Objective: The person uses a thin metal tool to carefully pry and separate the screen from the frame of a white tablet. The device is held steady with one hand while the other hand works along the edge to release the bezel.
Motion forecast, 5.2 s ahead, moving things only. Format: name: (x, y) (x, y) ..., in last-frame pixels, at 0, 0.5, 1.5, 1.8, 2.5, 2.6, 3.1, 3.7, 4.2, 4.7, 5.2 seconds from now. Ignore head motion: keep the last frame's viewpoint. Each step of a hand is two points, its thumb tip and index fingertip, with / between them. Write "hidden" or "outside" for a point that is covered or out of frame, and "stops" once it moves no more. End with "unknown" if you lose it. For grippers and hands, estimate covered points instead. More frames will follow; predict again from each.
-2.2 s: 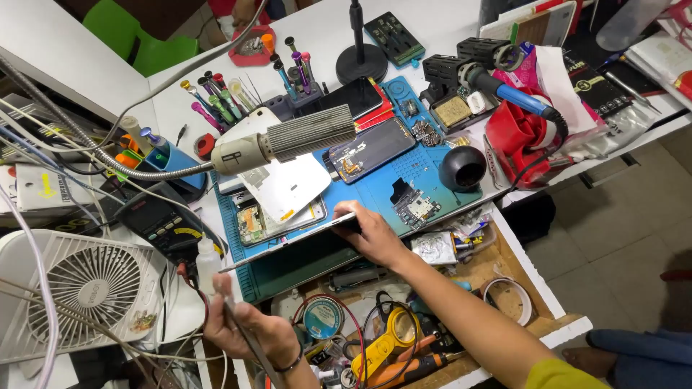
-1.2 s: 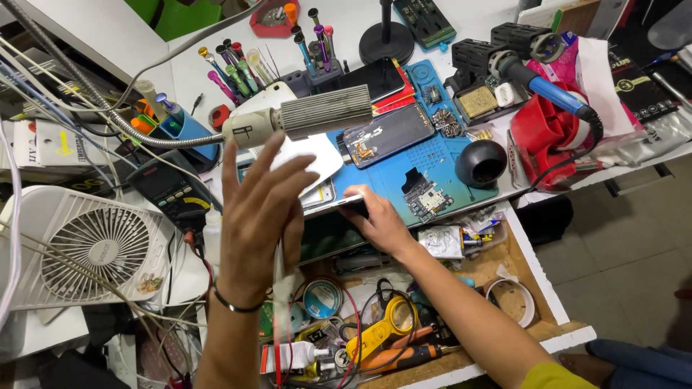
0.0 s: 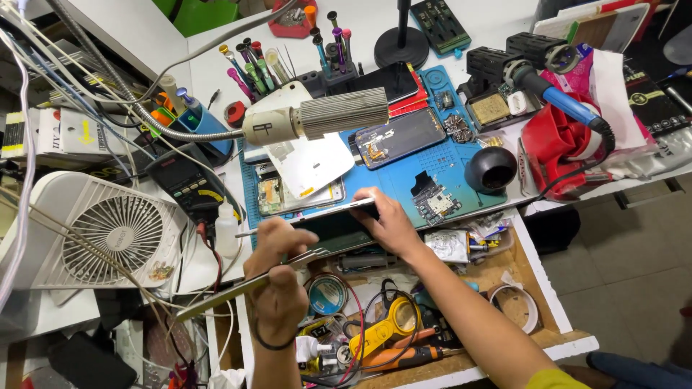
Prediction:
metal tweezers: (251, 283) (325, 275) (345, 278) (345, 277) (346, 278) (346, 276) stops
left hand: (276, 275)/(317, 243) (339, 265)/(333, 243) (358, 254)/(356, 239) (358, 253)/(357, 240) (358, 253)/(358, 240) (359, 252)/(358, 239) (359, 251)/(359, 239) (357, 253)/(359, 240) (359, 250)/(360, 238) (355, 254)/(355, 239) (360, 250)/(354, 226)

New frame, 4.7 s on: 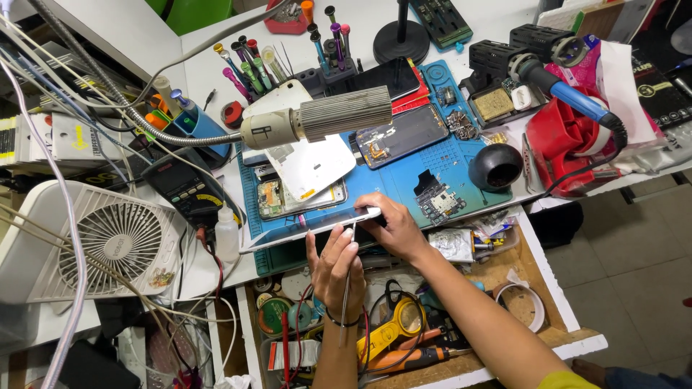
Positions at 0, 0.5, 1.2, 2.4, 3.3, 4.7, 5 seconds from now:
white tablet: (310, 227) (308, 226) (303, 215) (303, 215) (302, 220) stops
metal tweezers: (348, 283) (351, 279) (340, 248) (341, 246) (331, 265) (340, 284) (337, 281)
left hand: (358, 260)/(358, 245) (364, 255)/(357, 230) (355, 227)/(343, 204) (355, 230)/(347, 210) (348, 241)/(344, 219) (357, 258)/(354, 242) (354, 256)/(349, 245)
right hand: (357, 218)/(355, 206) (356, 218)/(355, 204) (365, 211)/(366, 185) (442, 352)/(457, 369) (357, 235)/(370, 201) stops

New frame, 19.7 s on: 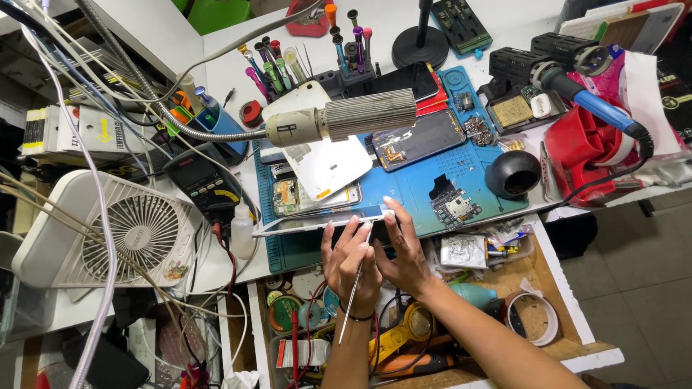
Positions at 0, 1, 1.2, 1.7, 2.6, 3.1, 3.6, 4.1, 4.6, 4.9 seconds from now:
left hand: (375, 251)/(368, 244) (376, 252)/(370, 245) (377, 258)/(371, 250) (376, 261)/(368, 252) (370, 257)/(364, 256) stops

